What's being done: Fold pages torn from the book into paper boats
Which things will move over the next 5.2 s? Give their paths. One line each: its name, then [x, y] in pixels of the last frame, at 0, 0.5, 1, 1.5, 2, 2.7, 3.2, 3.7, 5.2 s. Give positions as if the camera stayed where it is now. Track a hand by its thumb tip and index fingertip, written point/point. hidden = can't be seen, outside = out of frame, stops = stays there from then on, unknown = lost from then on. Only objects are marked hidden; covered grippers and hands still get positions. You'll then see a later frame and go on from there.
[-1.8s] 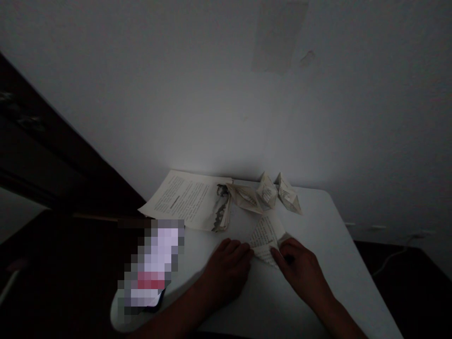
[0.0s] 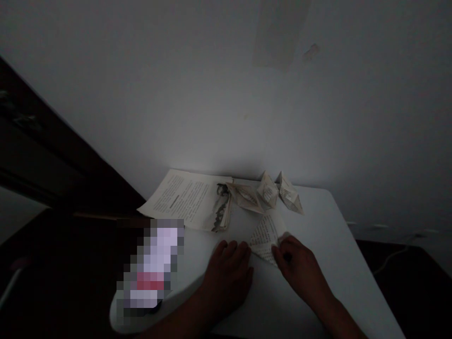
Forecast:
right hand: [273, 246]/[281, 263] [273, 243]/[280, 259] [273, 244]/[280, 259] [274, 243]/[280, 259] [273, 243]/[279, 258] [260, 247]/[274, 246] [267, 254]/[282, 262] [273, 259]/[287, 272] [257, 258]/[252, 236]

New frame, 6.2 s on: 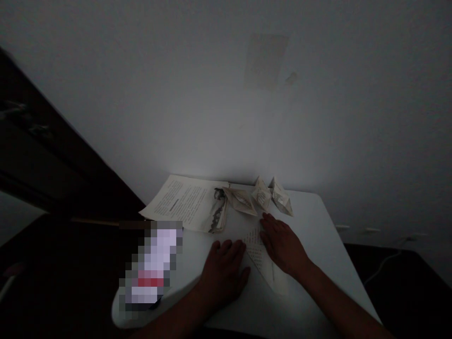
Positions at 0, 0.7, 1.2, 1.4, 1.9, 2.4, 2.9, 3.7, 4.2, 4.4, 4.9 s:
left hand: [247, 269]/[247, 246] [252, 275]/[245, 241] [251, 277]/[245, 240] [251, 278]/[246, 241] [252, 278]/[246, 240] [253, 274]/[247, 238] [254, 275]/[247, 240] [252, 270]/[247, 236] [254, 266]/[247, 233] [253, 266]/[247, 233] [249, 264]/[250, 238]
right hand: [263, 234]/[261, 220] [272, 240]/[266, 230] [271, 242]/[267, 230] [271, 243]/[267, 230] [272, 243]/[267, 230] [272, 241]/[268, 227] [272, 244]/[269, 230] [271, 238]/[268, 229] [269, 232]/[265, 225] [269, 233]/[265, 226] [271, 236]/[265, 228]

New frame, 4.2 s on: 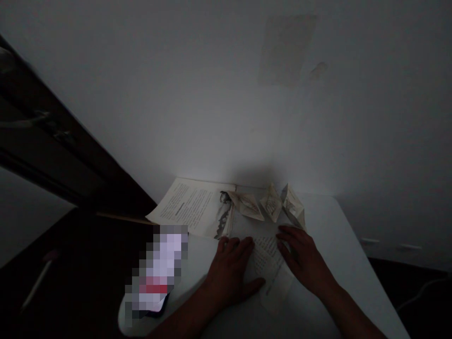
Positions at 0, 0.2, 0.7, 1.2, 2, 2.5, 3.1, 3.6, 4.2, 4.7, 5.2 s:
partly folded printed book page: [268, 265] [269, 265] [269, 268] [268, 264] [262, 264] [260, 263] [264, 263] [262, 262] [261, 259] stops
left hand: [263, 284]/[257, 245] [263, 284]/[256, 244] [257, 280]/[259, 251] [261, 288]/[265, 261] [266, 296]/[264, 251] [267, 296]/[262, 250] [259, 294]/[263, 253] [257, 281]/[259, 274] [250, 273]/[250, 272] [255, 267]/[250, 268] [256, 261]/[247, 257]
right hand: [281, 246]/[277, 237] [282, 246]/[277, 237] [283, 251]/[277, 240] [282, 270]/[277, 250] [266, 287]/[261, 249] [270, 274]/[261, 249] [278, 296]/[270, 259] [274, 293]/[267, 265] [273, 278]/[268, 276] [261, 267]/[265, 269] [262, 263]/[269, 265]

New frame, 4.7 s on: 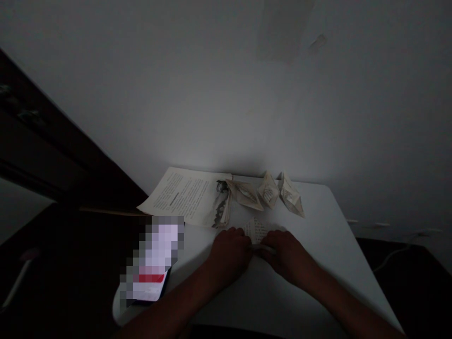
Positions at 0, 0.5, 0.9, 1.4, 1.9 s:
left hand: [252, 250]/[246, 251] [252, 245]/[243, 241] [245, 247]/[238, 238] [239, 247]/[232, 235] [234, 244]/[229, 237]
right hand: [258, 250]/[260, 252] [258, 246]/[264, 248] [259, 248]/[266, 247] [267, 248]/[274, 247] [275, 250]/[285, 252]

